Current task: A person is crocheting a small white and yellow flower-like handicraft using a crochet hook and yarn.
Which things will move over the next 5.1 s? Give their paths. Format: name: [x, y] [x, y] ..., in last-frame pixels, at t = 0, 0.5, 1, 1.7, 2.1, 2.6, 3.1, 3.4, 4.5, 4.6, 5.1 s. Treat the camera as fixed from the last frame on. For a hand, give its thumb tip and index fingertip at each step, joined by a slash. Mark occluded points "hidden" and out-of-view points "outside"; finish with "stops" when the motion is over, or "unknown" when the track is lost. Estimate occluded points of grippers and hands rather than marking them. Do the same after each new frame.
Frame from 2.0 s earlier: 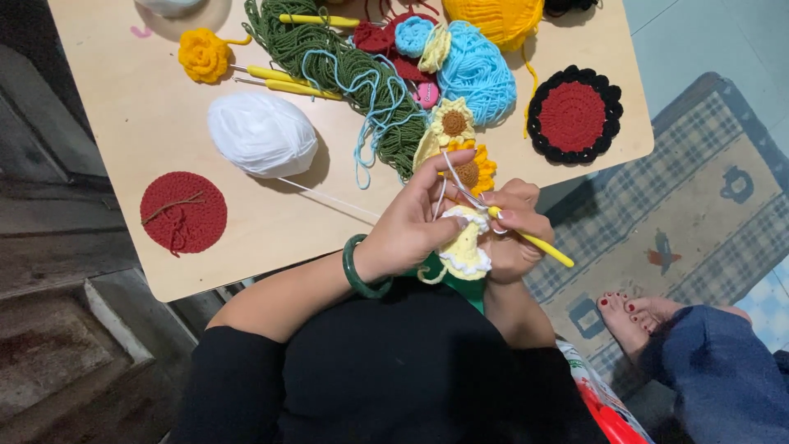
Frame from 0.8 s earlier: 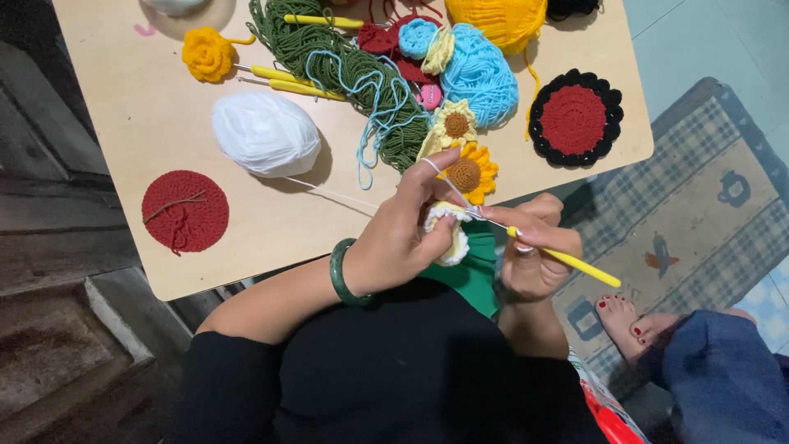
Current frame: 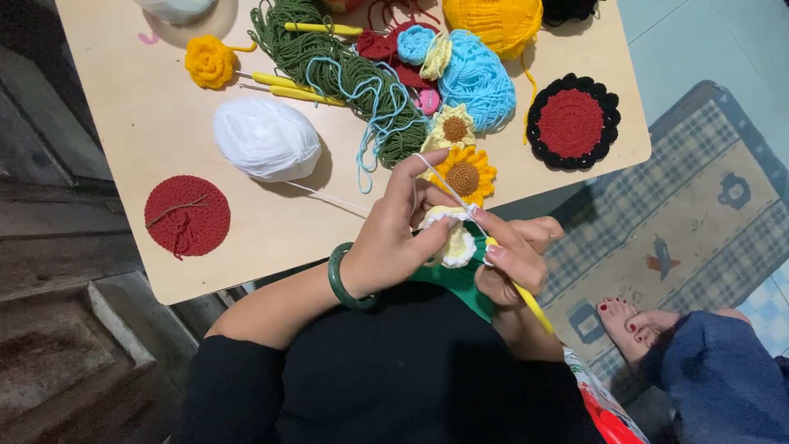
yellow-handled crochet hook: [514, 281] [506, 265] [520, 267] [535, 261] [546, 252] [543, 253] [536, 270] [544, 257] [517, 268] [523, 261] [521, 231]
white and yellow crochet flower: [450, 236] [459, 240] [461, 258] [461, 260] [444, 245] [435, 245] [437, 250] [458, 223] [452, 217] stops
left hand: [451, 221]/[443, 150] [465, 228]/[425, 134] [469, 245]/[445, 129] [469, 246]/[452, 133] [456, 235]/[454, 127] [448, 229]/[458, 132] [456, 236]/[478, 160] [468, 262]/[477, 146] [479, 220]/[454, 139] [476, 220]/[451, 139] [472, 213]/[452, 134]
right hand: [489, 272]/[488, 256] [490, 253]/[486, 248] [497, 264]/[500, 261] [520, 267]/[517, 258] [540, 256]/[529, 247] [533, 257]/[522, 249] [519, 283]/[501, 260] [531, 261]/[515, 248] [505, 267]/[501, 249] [515, 257]/[506, 246] [523, 231]/[518, 222]

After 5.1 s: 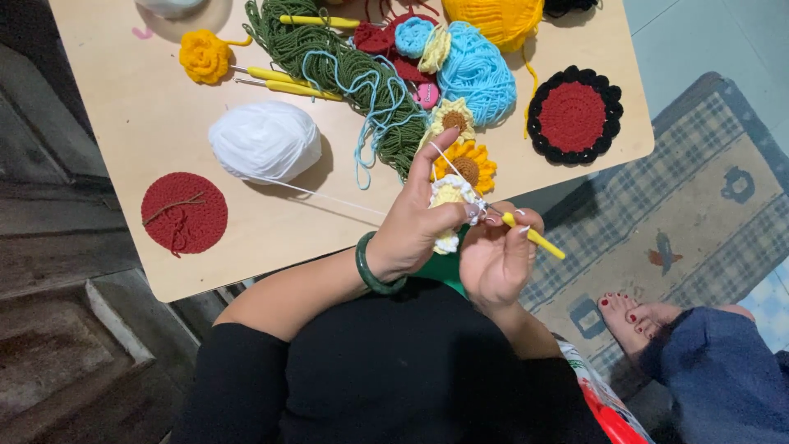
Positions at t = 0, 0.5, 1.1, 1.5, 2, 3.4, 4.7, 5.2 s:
yellow-handled crochet hook: [521, 228] [530, 236] [538, 257] [542, 240] [542, 244] [536, 226] [521, 256] [533, 246]
white and yellow crochet flower: [452, 210] [450, 215] [446, 223] [448, 226] [445, 227] [461, 239] [460, 247] [447, 249]
left hand: [472, 210]/[451, 129] [469, 225]/[458, 145] [465, 236]/[472, 162] [465, 238]/[478, 161] [461, 236]/[481, 163] [429, 208]/[439, 199] [487, 224]/[494, 176] [474, 225]/[485, 172]
right hand: [524, 228]/[519, 219] [533, 236]/[527, 232] [528, 259]/[518, 257] [544, 242]/[524, 241] [541, 246]/[522, 246] [528, 235]/[509, 233] [495, 253]/[499, 253] [525, 251]/[517, 246]

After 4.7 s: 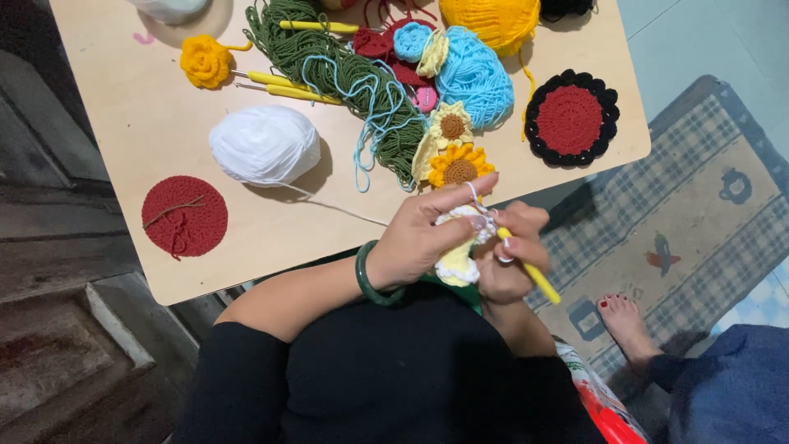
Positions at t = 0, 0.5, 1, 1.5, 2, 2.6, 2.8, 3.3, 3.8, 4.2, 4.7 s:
yellow-handled crochet hook: [520, 255] [532, 246] [540, 243] [499, 272] [528, 255] [533, 247] [503, 271] [524, 254] [526, 254] [535, 253] [541, 240]
white and yellow crochet flower: [460, 247] [447, 249] [440, 250] [460, 262] [436, 259] [434, 262] [455, 260] [436, 264] [438, 268] [424, 265] [437, 265]
left hand: [486, 224]/[492, 176] [473, 225]/[484, 172] [467, 229]/[487, 183] [485, 239]/[499, 178] [467, 232]/[490, 169] [463, 243]/[496, 183] [473, 241]/[491, 165] [474, 241]/[494, 165] [473, 244]/[500, 170] [458, 240]/[497, 168] [467, 249]/[501, 176]
right hand: [494, 253]/[499, 252] [524, 250]/[517, 245] [539, 249]/[527, 245] [472, 254]/[487, 261] [518, 258]/[513, 253] [531, 252]/[520, 249] [481, 251]/[488, 256] [512, 259]/[506, 251] [514, 262]/[513, 253] [528, 257]/[523, 252] [542, 250]/[534, 241]

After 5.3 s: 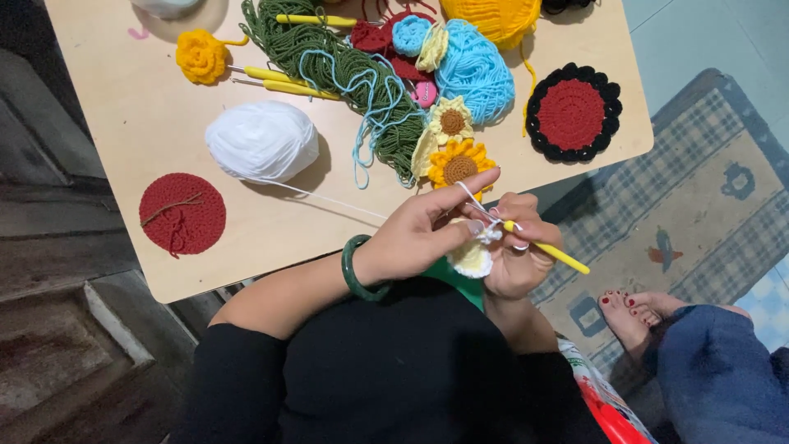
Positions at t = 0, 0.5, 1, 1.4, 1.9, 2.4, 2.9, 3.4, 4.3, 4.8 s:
yellow-handled crochet hook: [534, 241] [527, 234] [542, 233] [558, 245] [561, 251] [558, 255] [529, 287] [534, 276] [511, 276] [542, 269]
white and yellow crochet flower: [471, 248] [467, 246] [458, 245] [452, 245] [451, 245] [451, 246] [453, 237] [453, 230] [467, 251] [447, 247]
left hand: [478, 226]/[494, 169] [477, 229]/[486, 154] [462, 229]/[473, 156] [458, 231]/[470, 159] [459, 231]/[475, 162] [460, 230]/[479, 162] [460, 223]/[471, 152] [466, 223]/[476, 156] [480, 250]/[480, 151] [464, 239]/[477, 147]
right hand: [520, 242]/[513, 237] [511, 233]/[508, 228] [528, 233]/[516, 230] [532, 240]/[516, 238] [531, 247]/[516, 241] [527, 247]/[514, 243] [499, 267]/[496, 256] [508, 267]/[503, 254] [494, 264]/[497, 258] [527, 279]/[516, 258]

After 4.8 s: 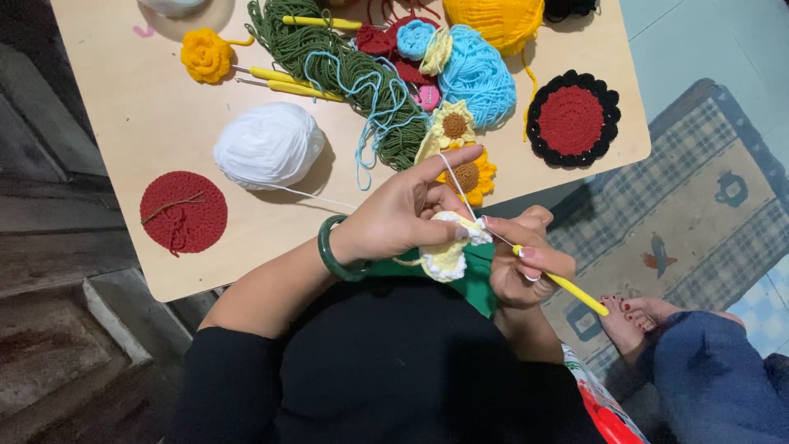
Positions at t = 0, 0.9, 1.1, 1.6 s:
yellow-handled crochet hook: [544, 270] [544, 232] [546, 235] [546, 243]
left hand: [467, 240]/[480, 149] [480, 231]/[504, 168] [484, 230]/[507, 160] [482, 231]/[497, 188]
right hand: [529, 279]/[518, 259] [548, 231]/[528, 226] [549, 232]/[529, 226] [537, 239]/[524, 234]

